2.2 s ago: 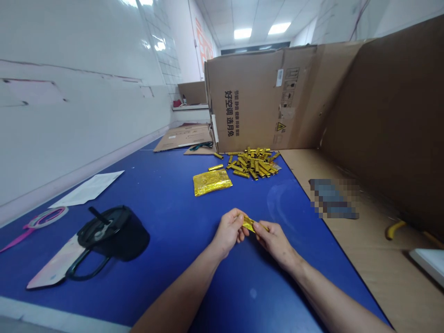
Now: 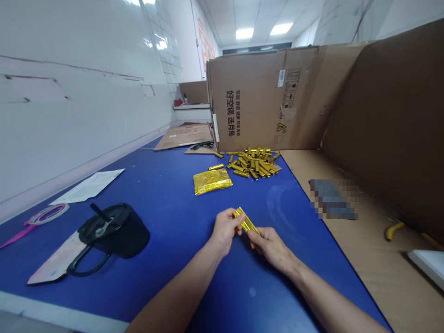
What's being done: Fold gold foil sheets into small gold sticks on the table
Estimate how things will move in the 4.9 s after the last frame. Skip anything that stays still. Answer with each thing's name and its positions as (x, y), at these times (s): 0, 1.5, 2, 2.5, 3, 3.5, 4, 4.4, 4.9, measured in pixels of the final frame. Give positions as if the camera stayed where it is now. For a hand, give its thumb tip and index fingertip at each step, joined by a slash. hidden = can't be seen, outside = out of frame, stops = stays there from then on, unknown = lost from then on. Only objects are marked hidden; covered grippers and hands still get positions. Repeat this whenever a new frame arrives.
folded gold foil sheet: (246, 223) (253, 219) (244, 224) (245, 225) (258, 226) (259, 227) (247, 222) (246, 222) (255, 243)
left hand: (248, 216)/(243, 220) (247, 223)/(241, 224) (246, 212)/(242, 217) (240, 211)/(235, 215) (257, 231)/(250, 232) (257, 233)/(250, 234) (240, 209)/(237, 217) (241, 209)/(238, 218) (252, 218)/(246, 229)
right hand: (248, 230)/(253, 248) (266, 211)/(271, 228) (247, 235)/(250, 251) (248, 231)/(254, 248) (268, 210)/(272, 226) (258, 218)/(267, 232) (252, 225)/(254, 240) stops

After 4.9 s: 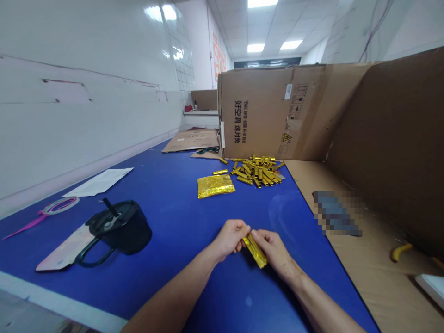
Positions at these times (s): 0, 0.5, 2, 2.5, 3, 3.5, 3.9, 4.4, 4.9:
folded gold foil sheet: (255, 251) (243, 235) (258, 226) (254, 223) (253, 224) (251, 226) (247, 222) (249, 221) (247, 225)
left hand: (252, 225)/(246, 236) (242, 214)/(237, 225) (250, 223)/(245, 227) (245, 218)/(241, 224) (248, 227)/(245, 223) (252, 230)/(246, 230) (244, 221)/(240, 219) (256, 227)/(253, 226) (244, 219)/(241, 224)
right hand: (251, 232)/(256, 249) (248, 235)/(257, 250) (263, 221)/(265, 237) (264, 222)/(265, 235) (260, 226)/(261, 231) (258, 226)/(261, 238) (257, 228)/(258, 238) (251, 234)/(251, 247) (249, 238)/(252, 250)

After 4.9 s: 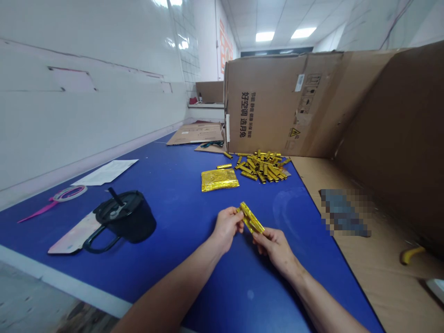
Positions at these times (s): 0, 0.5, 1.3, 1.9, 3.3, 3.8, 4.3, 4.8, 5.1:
folded gold foil sheet: (251, 220) (251, 227) (255, 233) (255, 237) (258, 237) (252, 217) (256, 227) (258, 234) (261, 239)
left hand: (248, 214)/(245, 218) (246, 216)/(243, 219) (250, 222)/(251, 212) (251, 228)/(258, 222) (252, 226)/(251, 223) (247, 217)/(246, 215) (252, 230)/(257, 227) (256, 234)/(260, 232) (259, 239)/(264, 235)
right hand: (252, 233)/(255, 245) (260, 226)/(256, 233) (258, 227)/(253, 236) (258, 228)/(253, 234) (259, 225)/(258, 228) (265, 221)/(265, 221) (267, 220)/(266, 222) (268, 221)/(267, 223) (264, 221)/(265, 222)

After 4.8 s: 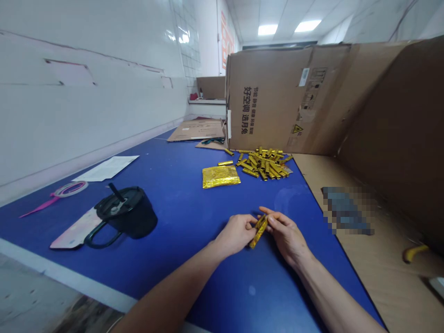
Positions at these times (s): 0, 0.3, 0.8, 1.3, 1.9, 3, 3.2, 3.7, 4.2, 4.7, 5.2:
folded gold foil sheet: (259, 230) (262, 236) (262, 235) (261, 237) (261, 238) (268, 232) (268, 231) (266, 227) stops
left hand: (257, 231)/(262, 229) (261, 236)/(265, 232) (262, 233)/(264, 230) (259, 229)/(261, 232) (257, 231)/(261, 234) (262, 236)/(268, 229) (263, 237)/(270, 230) (262, 237)/(275, 227) (259, 234)/(272, 224) (261, 227)/(265, 219) (261, 231)/(266, 221)
right hand: (270, 218)/(268, 220) (266, 218)/(266, 219) (264, 219)/(267, 215) (259, 222)/(262, 217) (260, 223)/(261, 218) (272, 218)/(267, 223) (271, 217)/(266, 222) (270, 214)/(267, 218) (264, 221)/(264, 224) (266, 218)/(266, 224) (266, 215)/(263, 224)

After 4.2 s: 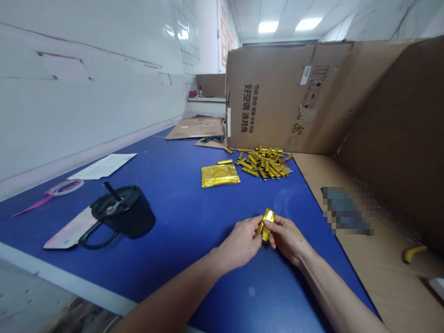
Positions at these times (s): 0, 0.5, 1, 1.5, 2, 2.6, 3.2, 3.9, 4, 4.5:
left hand: (259, 235)/(273, 225) (261, 227)/(265, 219) (261, 231)/(265, 221) (258, 231)/(265, 225) (258, 231)/(267, 230) (262, 232)/(272, 238) (262, 231)/(269, 222) (259, 221)/(265, 217) (256, 217)/(261, 216) (261, 218)/(260, 218)
right hand: (264, 221)/(264, 224) (267, 218)/(266, 224) (266, 215)/(263, 224) (261, 224)/(260, 222) (262, 223)/(261, 223) (263, 219)/(263, 224) (263, 223)/(265, 223) (265, 218)/(261, 225) (269, 217)/(265, 212) (272, 215)/(271, 216)

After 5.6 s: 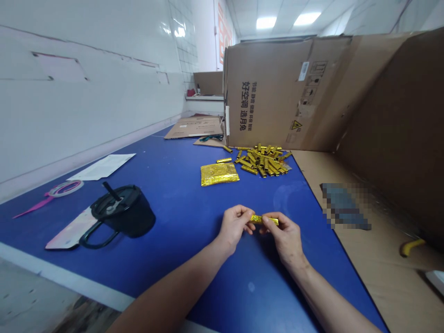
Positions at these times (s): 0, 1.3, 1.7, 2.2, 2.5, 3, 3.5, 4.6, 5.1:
folded gold foil sheet: (262, 220) (256, 221) (256, 220) (256, 218) (257, 221) (258, 217) (256, 213) (254, 218) (253, 219)

